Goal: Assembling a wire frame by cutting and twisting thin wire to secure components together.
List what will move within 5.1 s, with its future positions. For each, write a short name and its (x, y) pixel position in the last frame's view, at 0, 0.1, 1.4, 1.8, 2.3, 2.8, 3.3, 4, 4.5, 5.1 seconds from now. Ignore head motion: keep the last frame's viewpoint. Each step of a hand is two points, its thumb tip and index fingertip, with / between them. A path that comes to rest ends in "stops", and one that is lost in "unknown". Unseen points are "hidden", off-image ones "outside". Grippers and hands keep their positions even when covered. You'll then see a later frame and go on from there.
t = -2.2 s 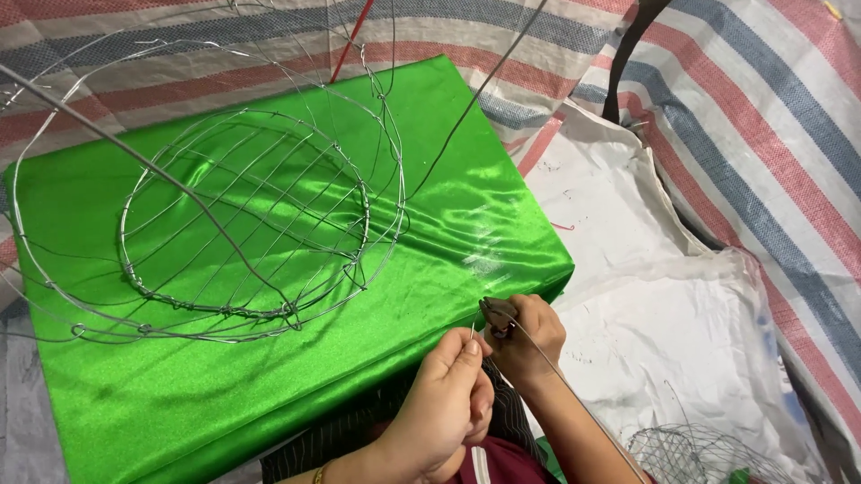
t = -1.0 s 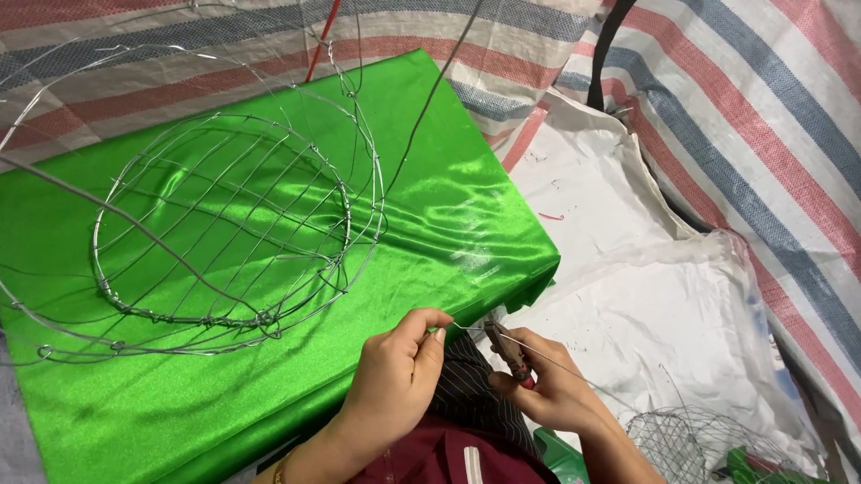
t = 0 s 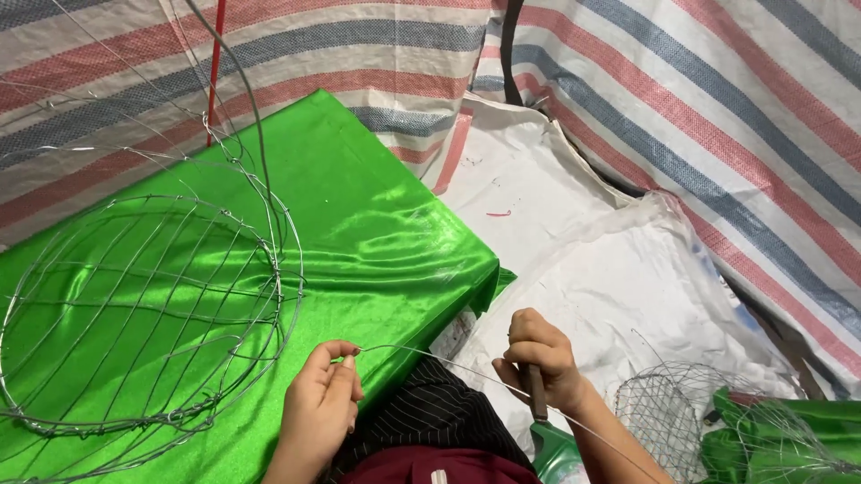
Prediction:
red and black pliers: (534, 386) (537, 399) (752, 343) (808, 289) (817, 303) (460, 235) (370, 234) (374, 243) stops
long thin wire strand: (484, 376) (485, 385) (501, 320) (505, 299) (498, 296) (495, 315) (472, 320) (503, 349) (519, 298) (460, 298)
left hand: (350, 362)/(363, 357) (352, 362)/(363, 358) (338, 355)/(349, 351) (333, 358)/(341, 353) (323, 358)/(330, 351) (340, 364)/(344, 359) (336, 360)/(341, 356) (396, 370)/(405, 383) (430, 405)/(427, 423) (459, 448)/(453, 456)
right hand: (494, 361)/(507, 361) (498, 367)/(509, 365) (732, 307)/(729, 314) (814, 275)/(838, 248) (843, 275)/(836, 284) (455, 250)/(465, 234) (357, 259)/(371, 222) (432, 352)/(400, 361) (468, 336)/(438, 353) (454, 340)/(445, 376)

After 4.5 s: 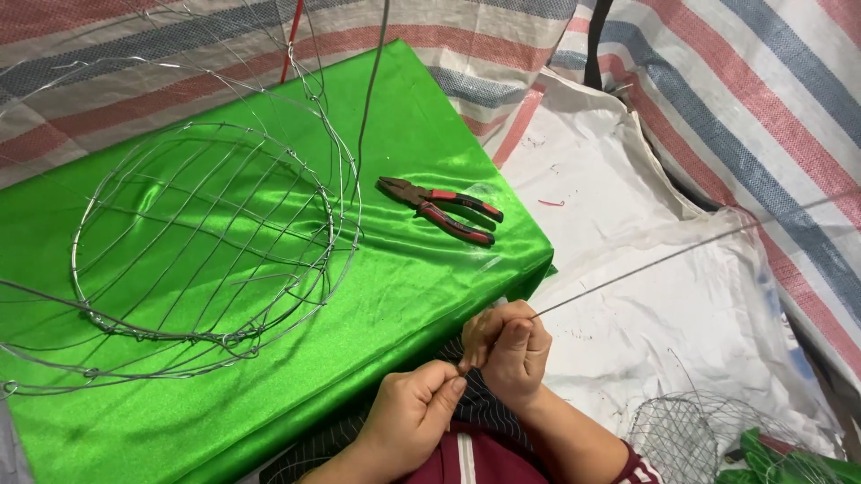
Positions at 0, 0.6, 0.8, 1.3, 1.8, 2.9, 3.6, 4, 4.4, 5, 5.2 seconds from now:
red and black pliers: (436, 206) (436, 206) (436, 206) (436, 206) (428, 203) (447, 185) (507, 376) (497, 372) (497, 372) (488, 387) (488, 385)
long thin wire strand: (581, 294) (512, 281) (544, 280) (521, 270) (479, 217) (470, 211) (484, 224) (491, 226) (492, 226) (528, 252) (559, 293)
left hand: (462, 383)/(455, 399) (484, 431)/(476, 437) (485, 427)/(488, 423) (464, 384)/(473, 384) (433, 352)/(450, 346) (431, 351)/(444, 345) (442, 354)/(453, 344) (438, 363)/(448, 355) (438, 363)/(445, 358) (442, 366)/(447, 379) (440, 366)/(453, 367)
right hand: (522, 324)/(484, 334) (498, 323)/(482, 357) (511, 320)/(490, 353) (514, 296)/(483, 312) (449, 220)/(456, 212) (454, 205)/(472, 202) (536, 420)/(536, 406) (523, 415)/(526, 402) (523, 414)/(534, 399) (486, 431)/(489, 400) (480, 416)/(487, 383)

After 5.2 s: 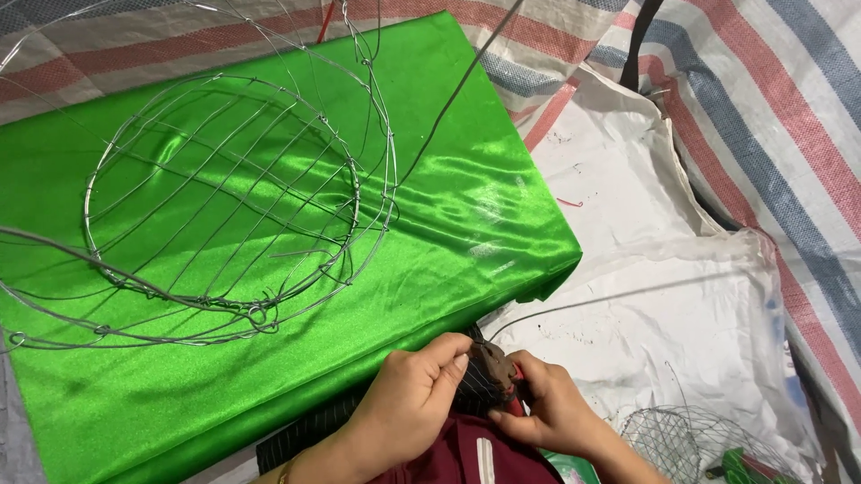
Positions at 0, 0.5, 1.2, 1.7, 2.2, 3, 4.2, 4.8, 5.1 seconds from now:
red and black pliers: (506, 383) (505, 362) (499, 360) (524, 391) (526, 385) (509, 379) (510, 367) (526, 351) (520, 342)
long thin wire strand: (592, 298) (580, 395) (596, 372) (608, 282) (616, 291) (597, 284) (563, 246) (610, 298) (605, 294)
left hand: (463, 360)/(475, 362) (473, 376)/(483, 339) (499, 399)/(481, 322) (476, 398)/(504, 349) (486, 370)/(487, 331) (461, 350)/(473, 336) (431, 327)/(444, 310) (471, 322)/(493, 316) (465, 322)/(485, 314)
right hand: (490, 413)/(501, 380) (489, 377)/(514, 352) (489, 390)/(504, 351) (517, 445)/(518, 419) (508, 432)/(509, 404) (498, 419)/(520, 361) (505, 401)/(522, 390) (512, 386)/(530, 371) (507, 369)/(532, 358)

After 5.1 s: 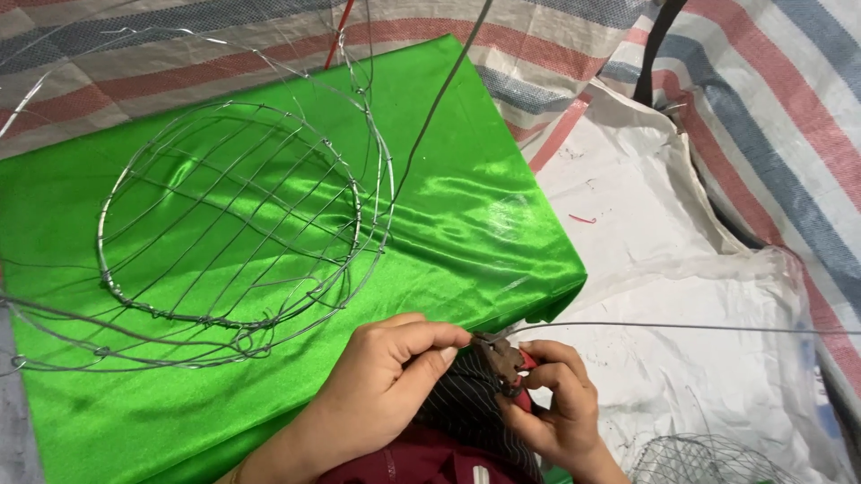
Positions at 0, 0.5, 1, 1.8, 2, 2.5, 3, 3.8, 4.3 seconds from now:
red and black pliers: (511, 371) (492, 354) (482, 345) (476, 345) (478, 345) (476, 345) (482, 356) (483, 366) (480, 365)
long thin wire strand: (599, 324) (642, 296) (578, 255) (553, 245) (556, 246) (559, 259) (572, 273) (576, 284) (577, 282)
left hand: (451, 352)/(471, 343) (442, 344)/(452, 329) (438, 325)/(445, 315) (421, 324)/(430, 311) (422, 328)/(430, 314) (424, 332)/(434, 319) (434, 342)/(442, 328) (429, 351)/(440, 340) (426, 354)/(437, 343)
right hand: (502, 397)/(527, 387) (469, 382)/(509, 323) (476, 366)/(499, 368) (467, 382)/(489, 379) (470, 380)/(492, 377) (471, 375)/(493, 371) (477, 383)/(499, 381) (478, 393)/(502, 392) (479, 392)/(496, 385)

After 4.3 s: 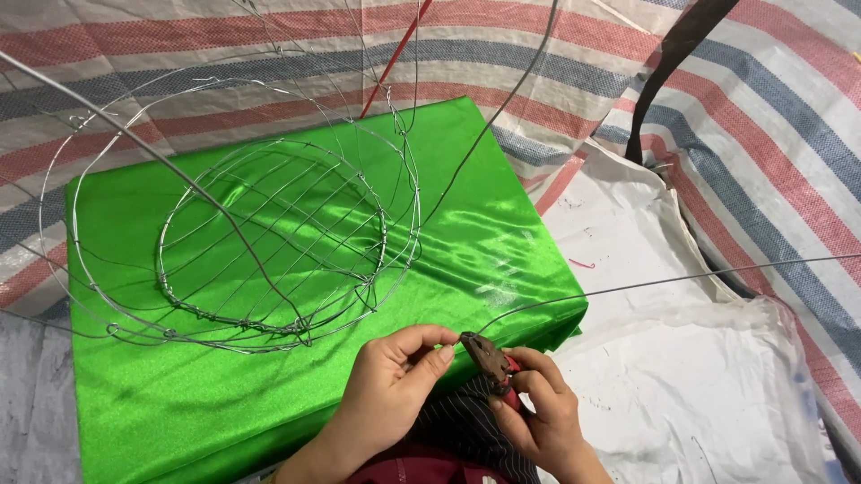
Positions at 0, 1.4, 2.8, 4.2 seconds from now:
red and black pliers: (496, 372) (525, 380) (521, 391) (512, 381)
long thin wire strand: (584, 294) (585, 297) (575, 304) (592, 323)
left hand: (452, 352)/(462, 344) (477, 359)/(480, 342) (457, 365)/(458, 372) (469, 358)/(475, 353)
right hand: (496, 397)/(511, 391) (515, 406)/(529, 366) (523, 420)/(524, 375) (499, 409)/(518, 404)

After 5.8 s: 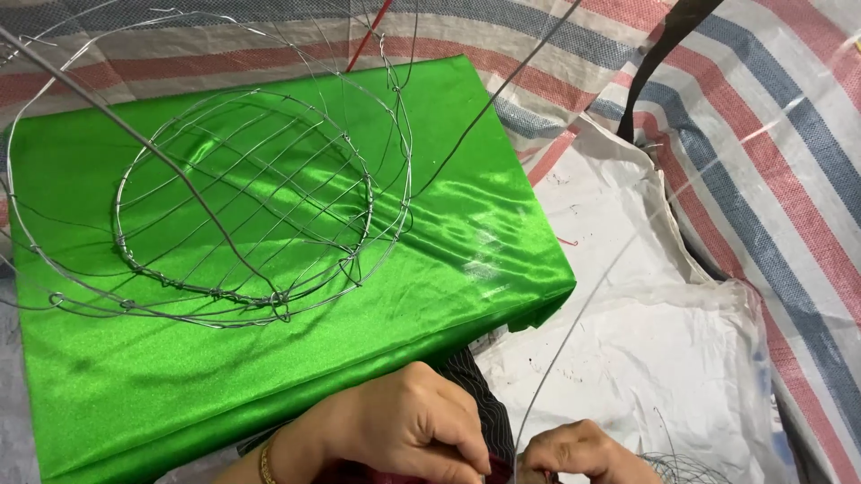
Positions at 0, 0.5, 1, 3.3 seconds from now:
red and black pliers: (549, 477) (537, 428) (528, 391) (519, 449)
long thin wire strand: (556, 356) (522, 359) (624, 346) (583, 333)
left hand: (482, 482)/(485, 475) outside (491, 353)/(502, 338) (477, 420)/(507, 393)
right hand: outside/(524, 483) outside/(565, 479) (514, 413)/(509, 373) (530, 481)/(521, 449)

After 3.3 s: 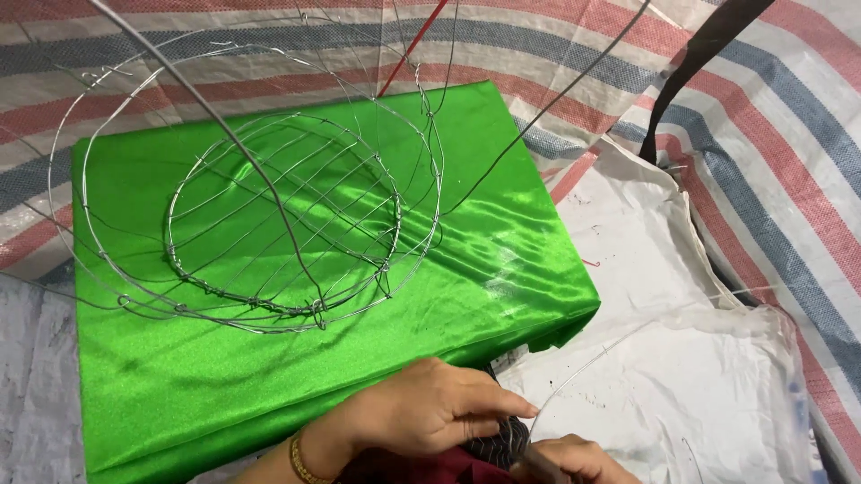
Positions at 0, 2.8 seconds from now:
long thin wire strand: (605, 350) (639, 309)
left hand: (500, 431)/(529, 406) (524, 374)/(533, 364)

